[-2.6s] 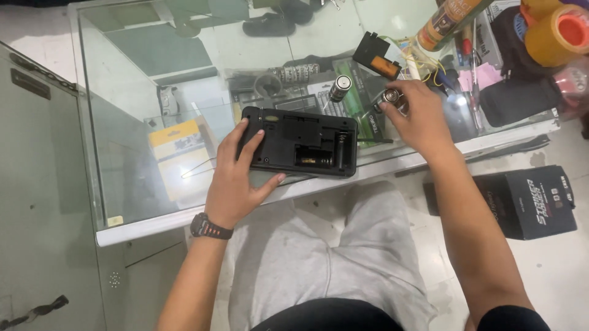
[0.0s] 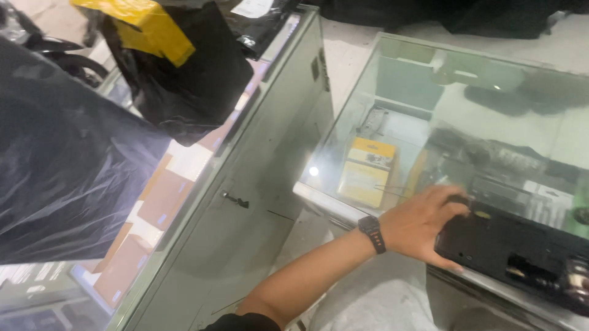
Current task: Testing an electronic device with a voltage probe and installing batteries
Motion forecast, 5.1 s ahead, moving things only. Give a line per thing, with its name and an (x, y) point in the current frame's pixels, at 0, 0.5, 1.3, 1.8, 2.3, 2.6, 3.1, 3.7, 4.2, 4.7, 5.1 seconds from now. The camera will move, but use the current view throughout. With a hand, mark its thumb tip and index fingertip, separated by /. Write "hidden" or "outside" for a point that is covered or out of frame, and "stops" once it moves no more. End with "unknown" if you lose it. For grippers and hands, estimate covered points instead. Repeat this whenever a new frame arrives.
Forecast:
black portable radio: (520, 253) (513, 249) (517, 248) (523, 250) (521, 246) (520, 246) (516, 242) (513, 240) (506, 220) (504, 221) (498, 218)
large cylindrical battery: (576, 279) (580, 273) (586, 272) outside outside (539, 269) (531, 262) (528, 264) (519, 248) stops
large cylindrical battery: outside outside outside outside outside outside outside outside outside (575, 272) (575, 258)
left hand: (459, 274)/(468, 214) (455, 267)/(489, 200) (461, 268)/(487, 204) (466, 269)/(489, 206) (472, 277)/(484, 214) (471, 275)/(482, 213) (472, 269)/(476, 216) (465, 263)/(477, 208) (450, 230)/(469, 194) (512, 284)/(567, 205) (510, 276)/(552, 204)
right hand: (541, 257)/(538, 235) (588, 299)/(581, 276) (574, 292)/(583, 273) (582, 280)/outside (587, 301)/outside (527, 279)/(535, 260) (515, 266)/(528, 263) (554, 275)/(541, 256) outside (559, 278)/(569, 261) (561, 273)/(565, 265)

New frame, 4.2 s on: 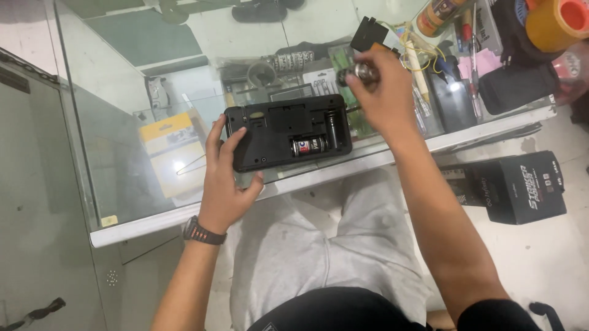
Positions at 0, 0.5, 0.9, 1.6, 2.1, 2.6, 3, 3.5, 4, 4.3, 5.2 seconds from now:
large cylindrical battery: (358, 74) (343, 143) (339, 131) (333, 139) (330, 127) (331, 130) (340, 139) stops
black battery cover: (371, 36) (371, 36) (371, 36) (371, 36) (371, 36) (371, 36) (378, 42) (398, 37) (351, 149) (333, 148) (323, 129)
left hand: (258, 171)/(246, 130) (325, 176)/(314, 92) (323, 169)/(310, 95) (323, 165)/(309, 95) (322, 165)/(307, 94) (321, 165)/(309, 94) (327, 169)/(314, 88) (306, 212)/(251, 169) (340, 192)/(310, 156) (316, 169)/(307, 152) (306, 151)/(296, 136)
right hand: (349, 83)/(356, 66) (342, 151)/(339, 135) (344, 144)/(342, 137) (345, 144)/(341, 131) (342, 145)/(344, 141) (342, 155)/(342, 150) (374, 62)/(381, 34) (417, 45)/(419, 20) (359, 162)/(372, 151) (343, 164)/(362, 139) (346, 140)/(353, 128)

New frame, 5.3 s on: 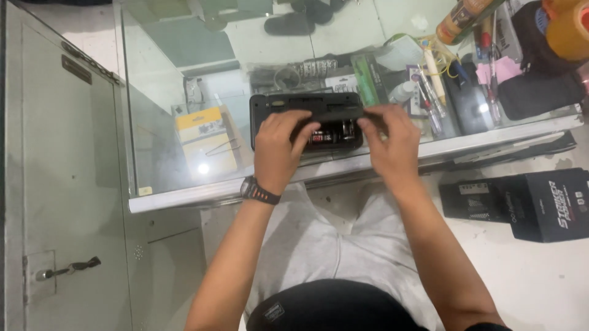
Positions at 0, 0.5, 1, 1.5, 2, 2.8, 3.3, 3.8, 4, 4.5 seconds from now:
black portable radio: (306, 121) (306, 121) (306, 122) (304, 121) (305, 121) (307, 120) (306, 119) (313, 123) (354, 110) (347, 112)
black battery cover: (333, 114) (337, 101) (337, 125) (334, 124) (333, 124) (339, 127) (338, 129) (342, 140) hidden hidden
left hand: (318, 125)/(311, 115) (319, 107)/(315, 104) (311, 147)/(312, 124) (307, 148)/(307, 122) (306, 144)/(307, 133) (314, 150)/(302, 123) (294, 130)/(246, 91) (308, 146)/(243, 90) (250, 135)/(204, 101) (285, 137)/(282, 124)
right hand: (360, 118)/(367, 112) (364, 106)/(370, 103) (344, 145)/(358, 126) (340, 147)/(342, 100) (340, 138)/(342, 101) (363, 124)/(364, 98) (354, 138)/(367, 106) (352, 158)/(369, 129) (363, 157)/(397, 126) (307, 150)/(300, 129)

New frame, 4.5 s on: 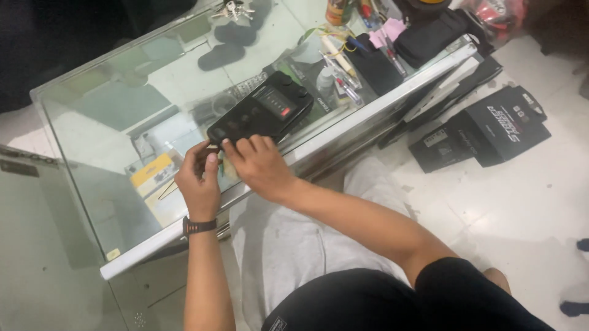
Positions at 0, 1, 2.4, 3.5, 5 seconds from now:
black portable radio: (260, 112) (231, 122) (243, 133) (237, 130) (324, 81)
left hand: (211, 153)/(207, 144) (213, 153)/(167, 131) (223, 167)/(189, 139) (208, 148)/(188, 140) (423, 101)/(410, 102)
right hand: (240, 158)/(223, 142) (281, 125)/(289, 100) (300, 124)/(293, 100) (278, 91)/(285, 95) (476, 155)/(476, 142)

